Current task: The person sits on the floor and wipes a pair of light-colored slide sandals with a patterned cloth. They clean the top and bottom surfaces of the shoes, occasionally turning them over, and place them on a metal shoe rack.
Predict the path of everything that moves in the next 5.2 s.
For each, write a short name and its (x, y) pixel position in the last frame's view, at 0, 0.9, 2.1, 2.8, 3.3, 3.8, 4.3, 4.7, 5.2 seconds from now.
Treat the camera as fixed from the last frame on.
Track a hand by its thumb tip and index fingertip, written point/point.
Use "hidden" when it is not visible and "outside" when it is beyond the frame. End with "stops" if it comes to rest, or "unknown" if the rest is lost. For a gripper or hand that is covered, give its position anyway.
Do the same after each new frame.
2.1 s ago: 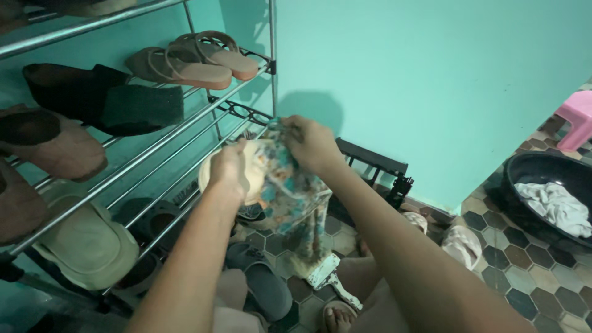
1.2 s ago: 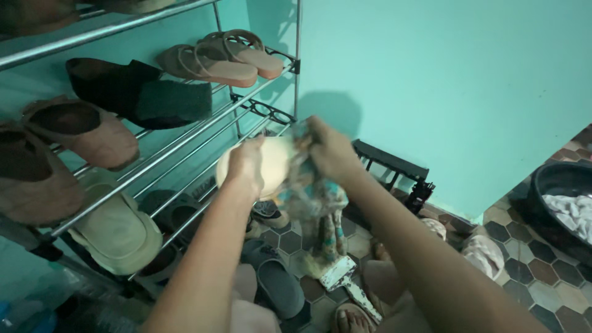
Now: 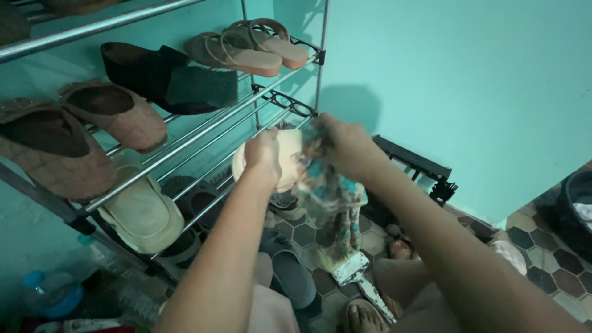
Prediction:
cream slide sandal: (289, 157) (302, 155) (286, 155) (304, 152) (298, 151) (297, 143) (294, 151) (290, 145) (281, 147)
floral patterned cloth: (331, 190) (339, 184) (325, 189) (332, 180) (326, 178) (324, 172) (325, 184) (326, 183) (312, 192)
right hand: (329, 146)/(318, 123) (336, 133)/(334, 112) (325, 147)/(314, 125) (330, 125)/(327, 107) (325, 128)/(324, 113) (328, 121)/(328, 101) (325, 137)/(329, 118) (330, 123)/(330, 105) (308, 149)/(323, 152)

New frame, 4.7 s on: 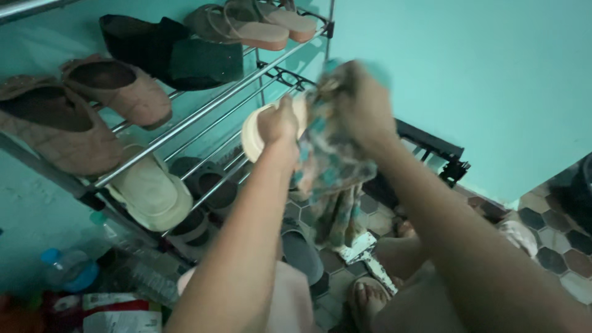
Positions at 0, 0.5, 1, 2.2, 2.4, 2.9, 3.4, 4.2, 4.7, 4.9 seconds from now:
cream slide sandal: (298, 120) (288, 122) (293, 111) (293, 110) (300, 114) (302, 109) (299, 113) (304, 135) (322, 143) (332, 150)
floral patterned cloth: (335, 159) (321, 169) (325, 163) (407, 162) (395, 141) (346, 163) (339, 148) (359, 159) (383, 137) (367, 139)
left hand: (289, 94)/(293, 110) (277, 96)/(278, 112) (284, 84)/(280, 99) (266, 77)/(274, 104) (274, 79)/(281, 106) (265, 78)/(278, 102) (258, 68)/(280, 107) (272, 72)/(286, 112) (292, 70)/(305, 97) (311, 74)/(308, 110)
right hand: (339, 96)/(340, 76) (316, 124)/(332, 127) (329, 112)/(330, 114) (392, 129)/(371, 121) (372, 98)/(365, 86) (348, 145)/(345, 148) (324, 106)/(317, 98) (331, 110)/(318, 104) (365, 86)/(357, 75) (343, 103)/(324, 83)

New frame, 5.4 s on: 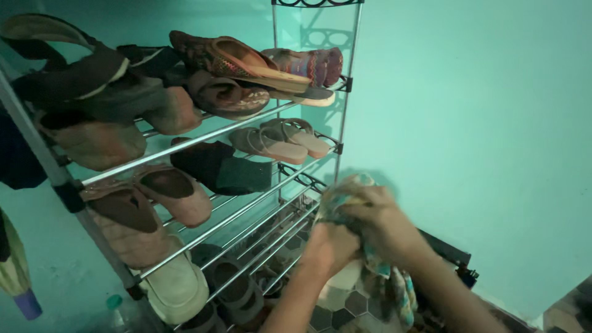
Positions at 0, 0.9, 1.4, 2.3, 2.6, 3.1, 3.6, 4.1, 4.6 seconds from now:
cream slide sandal: (344, 264) (315, 252) (313, 254) (328, 241) (316, 227) (321, 230) (319, 231) (302, 228) (316, 242)
floral patterned cloth: (381, 259) (366, 261) (366, 259) (373, 244) (368, 259) (372, 266) (365, 265) (335, 227) (408, 261)
left hand: (366, 257)/(351, 245) (351, 254)/(333, 247) (345, 231)/(325, 229) (325, 192)/(317, 212) (308, 182)/(306, 201) (308, 183)/(308, 198) (299, 184)/(299, 206) (284, 179)/(288, 203) (310, 205)/(300, 218)
right hand: (360, 224)/(342, 207) (377, 228)/(356, 214) (363, 234)/(344, 215) (370, 221)/(358, 204) (362, 241)/(343, 219) (359, 229)/(340, 202) (370, 242)/(353, 229) (351, 256)/(330, 233) (403, 199)/(394, 197)

